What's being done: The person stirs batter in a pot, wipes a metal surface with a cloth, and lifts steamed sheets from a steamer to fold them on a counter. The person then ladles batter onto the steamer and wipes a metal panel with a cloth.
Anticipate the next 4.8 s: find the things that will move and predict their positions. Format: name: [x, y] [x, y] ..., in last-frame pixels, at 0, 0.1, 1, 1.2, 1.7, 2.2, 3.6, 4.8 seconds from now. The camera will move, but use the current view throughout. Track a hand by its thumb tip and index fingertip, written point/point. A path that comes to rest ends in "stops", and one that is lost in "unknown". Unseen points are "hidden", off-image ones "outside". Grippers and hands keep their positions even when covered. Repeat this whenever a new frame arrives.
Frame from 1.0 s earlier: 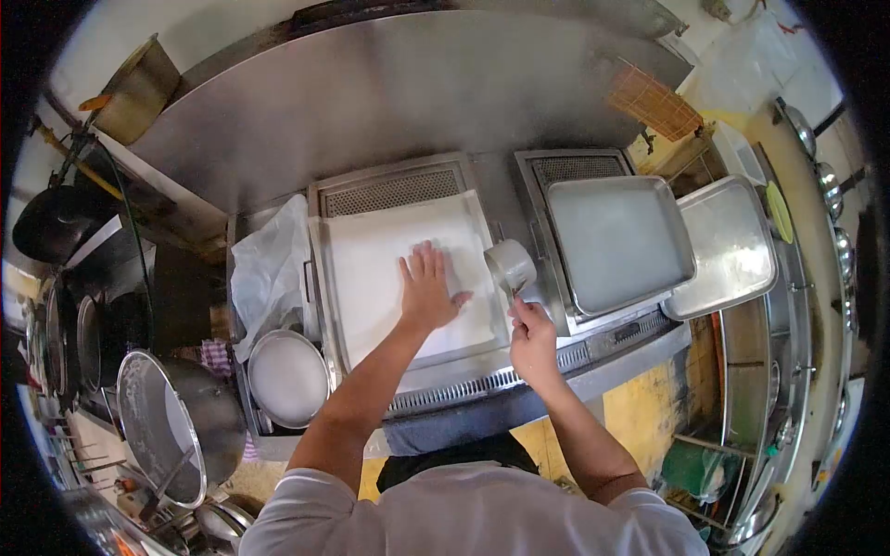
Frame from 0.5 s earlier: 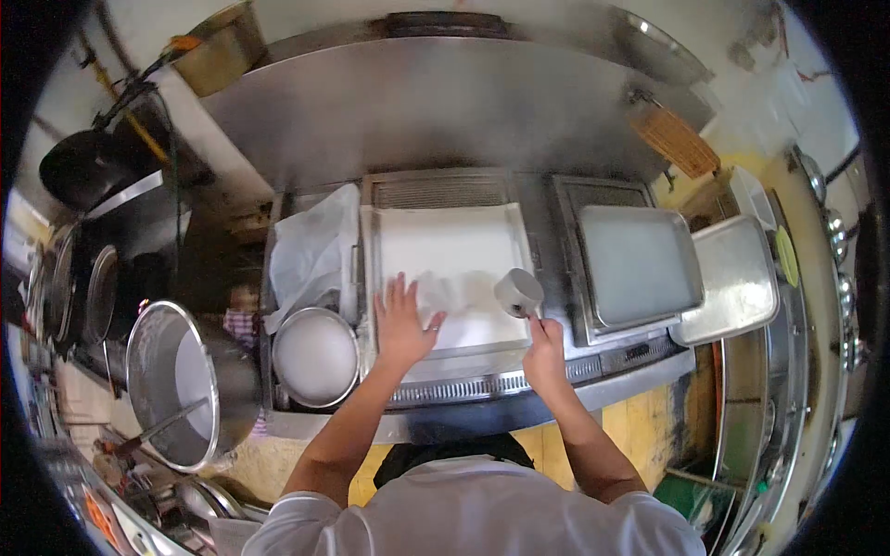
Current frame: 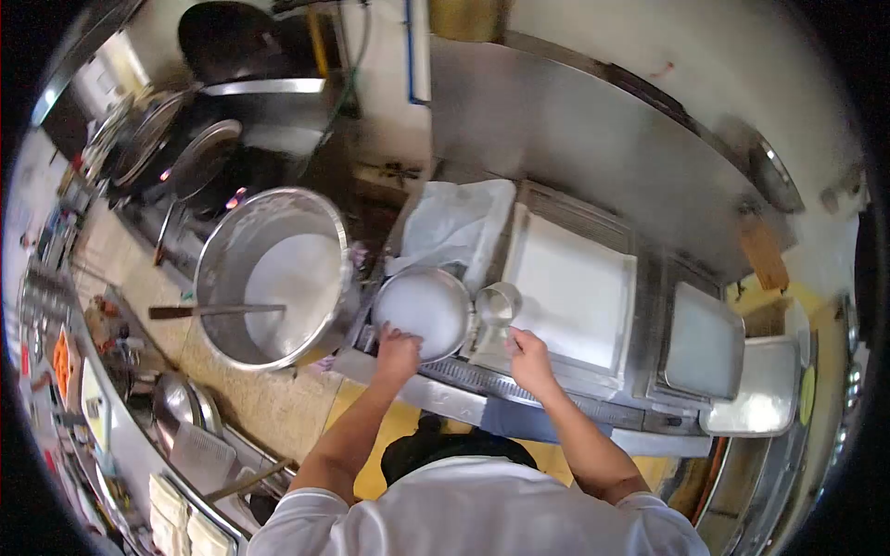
small metal ladle cup: [498, 304] [468, 309] [420, 328] stops
white towel with blue stripes: hidden hidden outside outside outside outside [425, 495] [599, 247]
stainless steel steamer lid: hidden hidden outside outside outside outside [450, 465] [575, 279]
left hand: [416, 354]/[418, 344] [413, 358]/[415, 347] [391, 488]/[376, 479] [372, 515]/[355, 510] outside outside [456, 552]/[441, 540] [496, 369]/[494, 346]
right hand: [516, 343]/[507, 328] [485, 345]/[478, 335] [401, 454]/[406, 445] [375, 514]/[378, 503] outside outside [474, 502]/[461, 494] [605, 255]/[618, 254]

